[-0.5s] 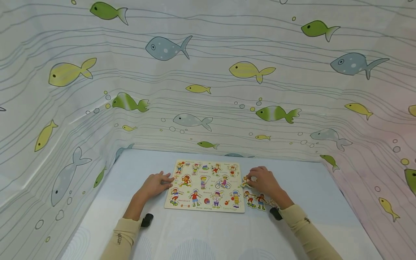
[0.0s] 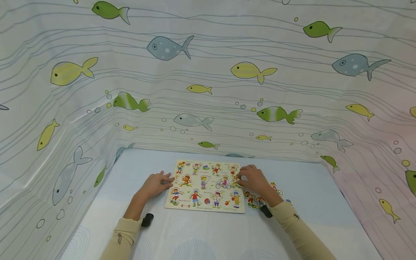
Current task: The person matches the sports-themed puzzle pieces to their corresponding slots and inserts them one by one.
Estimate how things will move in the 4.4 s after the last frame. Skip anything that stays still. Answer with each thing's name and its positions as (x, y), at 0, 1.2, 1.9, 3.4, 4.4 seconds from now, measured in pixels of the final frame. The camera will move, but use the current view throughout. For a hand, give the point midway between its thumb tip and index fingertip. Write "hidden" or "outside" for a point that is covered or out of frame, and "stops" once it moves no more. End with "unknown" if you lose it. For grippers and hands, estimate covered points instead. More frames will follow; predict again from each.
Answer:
running child puzzle piece: (239, 181) (222, 181) (214, 180) (196, 182) (186, 182)
right hand: (234, 182) (216, 180) (208, 180) (193, 183) (183, 182)

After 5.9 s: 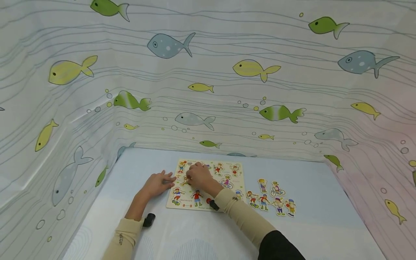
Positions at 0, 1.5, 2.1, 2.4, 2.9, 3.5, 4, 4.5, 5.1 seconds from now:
right hand: (183, 182) (203, 178) (218, 180) (230, 180) (243, 180) (254, 184) (259, 187) stops

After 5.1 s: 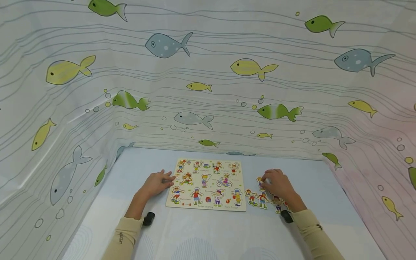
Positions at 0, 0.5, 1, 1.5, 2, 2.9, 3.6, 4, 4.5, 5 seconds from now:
blond child in purple puzzle piece: (261, 183) (258, 181) (251, 179) (244, 178) (236, 176) (227, 178) (217, 179) (211, 179) (206, 180) (205, 180)
right hand: (258, 185) (255, 183) (248, 181) (241, 180) (233, 177) (223, 178) (213, 179) (206, 180) (203, 180) (200, 182)

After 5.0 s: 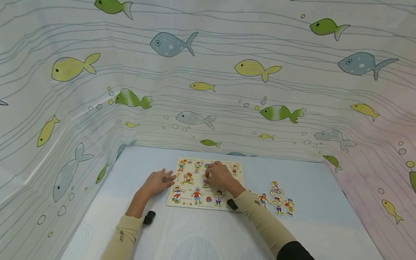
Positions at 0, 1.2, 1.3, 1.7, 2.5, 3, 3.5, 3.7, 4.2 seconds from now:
right hand: (201, 182) (202, 182) (202, 182) (208, 182) (228, 181) (239, 180) (245, 181) (248, 181) (258, 182)

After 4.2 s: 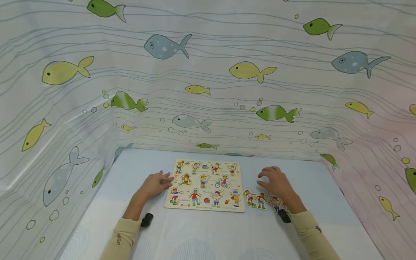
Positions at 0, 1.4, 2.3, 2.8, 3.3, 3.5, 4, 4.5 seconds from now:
child on bicycle puzzle piece: hidden (274, 189) (271, 187) (265, 185) (258, 183) (255, 183) (249, 183) (240, 182)
right hand: (255, 182) (270, 190) (268, 188) (261, 186) (255, 185) (253, 184) (246, 185) (237, 185)

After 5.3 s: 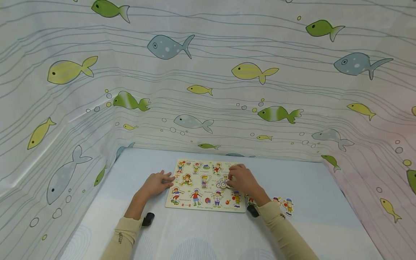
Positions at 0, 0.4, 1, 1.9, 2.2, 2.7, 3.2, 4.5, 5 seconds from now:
right hand: (225, 184) (222, 183) (220, 184) (220, 184) (221, 184) (226, 183) (233, 186) (245, 196) (247, 199)

